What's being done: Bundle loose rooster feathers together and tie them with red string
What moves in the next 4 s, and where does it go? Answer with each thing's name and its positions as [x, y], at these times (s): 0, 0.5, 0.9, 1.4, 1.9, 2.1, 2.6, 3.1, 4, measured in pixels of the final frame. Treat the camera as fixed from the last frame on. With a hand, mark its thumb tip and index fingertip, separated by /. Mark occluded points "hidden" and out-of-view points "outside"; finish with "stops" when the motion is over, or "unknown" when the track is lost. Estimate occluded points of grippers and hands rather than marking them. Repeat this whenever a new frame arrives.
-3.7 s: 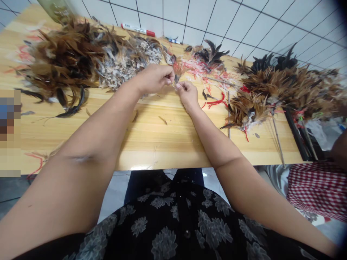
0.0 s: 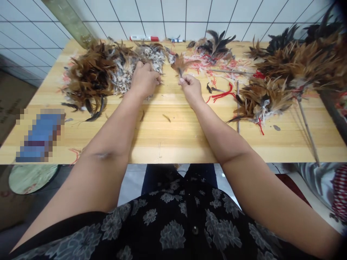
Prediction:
small bunch of brown and black feathers: [179, 66] [181, 68] [178, 73] [178, 72] [189, 65] [187, 66] [181, 69] [178, 73] [176, 70]
left hand: [166, 78]/[161, 83] [172, 82]/[172, 83] [174, 84]/[176, 86] [181, 84]/[180, 80] [167, 72]/[165, 70] [168, 72]/[167, 72] [178, 80]/[176, 81] [177, 80]/[178, 79] [178, 84]/[173, 83]
right hand: [175, 78]/[177, 85] [175, 77]/[176, 85] [171, 82]/[174, 86] [173, 83]/[176, 88] [181, 72]/[183, 84] [179, 72]/[182, 83] [175, 80]/[177, 86] [167, 80]/[175, 88] [173, 82]/[177, 88]

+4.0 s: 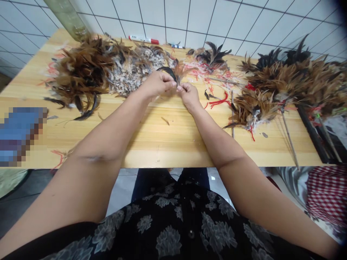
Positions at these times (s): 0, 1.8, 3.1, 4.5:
small bunch of brown and black feathers: [176, 74] [181, 68] [183, 69] [177, 80]
left hand: [177, 88]/[173, 87] [160, 65]/[148, 70] [161, 72]/[169, 74] [172, 92]/[174, 88]
right hand: [171, 86]/[175, 92] [175, 72]/[182, 86] [183, 80]/[186, 87] [168, 91]/[174, 96]

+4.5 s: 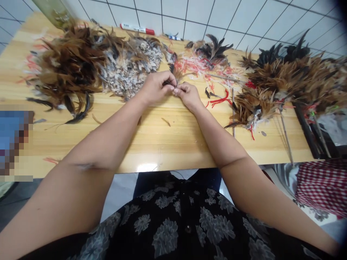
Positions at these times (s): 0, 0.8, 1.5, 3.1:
small bunch of brown and black feathers: [176, 77] [176, 71] [167, 69] [168, 69]
left hand: [171, 89]/[173, 85] [182, 88]/[173, 87] [181, 72]/[169, 79] [184, 77]/[171, 82]
right hand: [167, 89]/[173, 94] [167, 86]/[175, 94] [169, 85]/[175, 90] [169, 78]/[175, 89]

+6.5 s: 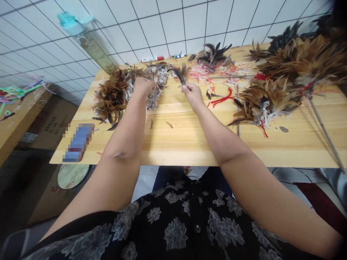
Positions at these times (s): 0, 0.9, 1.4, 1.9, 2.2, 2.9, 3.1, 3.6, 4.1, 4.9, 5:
small bunch of brown and black feathers: [182, 74] [179, 80] [180, 81] [180, 80] [178, 79] [168, 85] [168, 84] [172, 81] [178, 79] [190, 71] [190, 72]
left hand: [158, 86]/[150, 84] [180, 95]/[173, 94] [179, 98]/[178, 97] [180, 96]/[176, 98] [183, 92]/[174, 96] [178, 85]/[169, 91] [180, 85]/[170, 92] [180, 89]/[169, 94] [177, 90]/[172, 90] [176, 92]/[164, 92] [176, 93]/[162, 92]
right hand: [179, 85]/[181, 92] [174, 91]/[180, 98] [183, 96]/[182, 99] [181, 96]/[180, 100] [179, 98]/[178, 101] [173, 97]/[177, 99] [175, 95]/[177, 99] [170, 96]/[175, 98] [177, 92]/[181, 99] [187, 84]/[189, 89] [186, 84]/[189, 90]

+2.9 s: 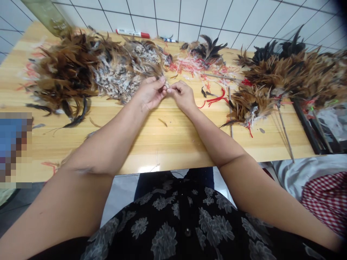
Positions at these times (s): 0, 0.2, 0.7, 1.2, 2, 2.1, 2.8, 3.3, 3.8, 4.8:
small bunch of brown and black feathers: [158, 72] [158, 72] [163, 69] [172, 69] [186, 61] [186, 62] [180, 65] [174, 67] [172, 69] [169, 72]
left hand: [171, 75]/[161, 81] [173, 76]/[162, 82] [173, 81]/[160, 84] [169, 81]/[165, 81] [168, 84]/[154, 80] [168, 84]/[151, 81] [163, 84]/[156, 79] [166, 86]/[163, 82] [173, 81]/[165, 82] [175, 83]/[162, 81]
right hand: [163, 88]/[166, 92] [165, 87]/[167, 91] [160, 87]/[164, 90] [168, 83]/[171, 92] [180, 76]/[183, 82] [179, 76]/[183, 83] [176, 73]/[177, 88] [170, 77]/[176, 90] [169, 81]/[174, 91] [164, 84]/[172, 93]

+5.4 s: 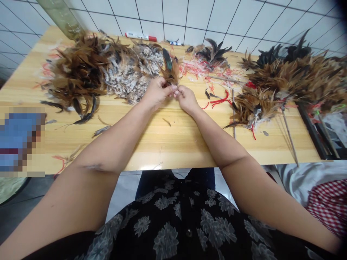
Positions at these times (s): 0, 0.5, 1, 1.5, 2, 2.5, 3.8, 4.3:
small bunch of brown and black feathers: [171, 72] [171, 71] [175, 71] [167, 75] [188, 66] [191, 63] hidden hidden
left hand: [180, 87]/[172, 86] [176, 91]/[171, 86] [176, 83]/[165, 81] [183, 85]/[170, 86] [142, 41]/[136, 58] [161, 80]/[153, 77] [171, 83]/[158, 83] unknown
right hand: [170, 90]/[174, 96] [164, 91]/[174, 95] [171, 85]/[176, 93] [168, 90]/[174, 97] [180, 75]/[184, 86] [179, 71]/[188, 83] unknown

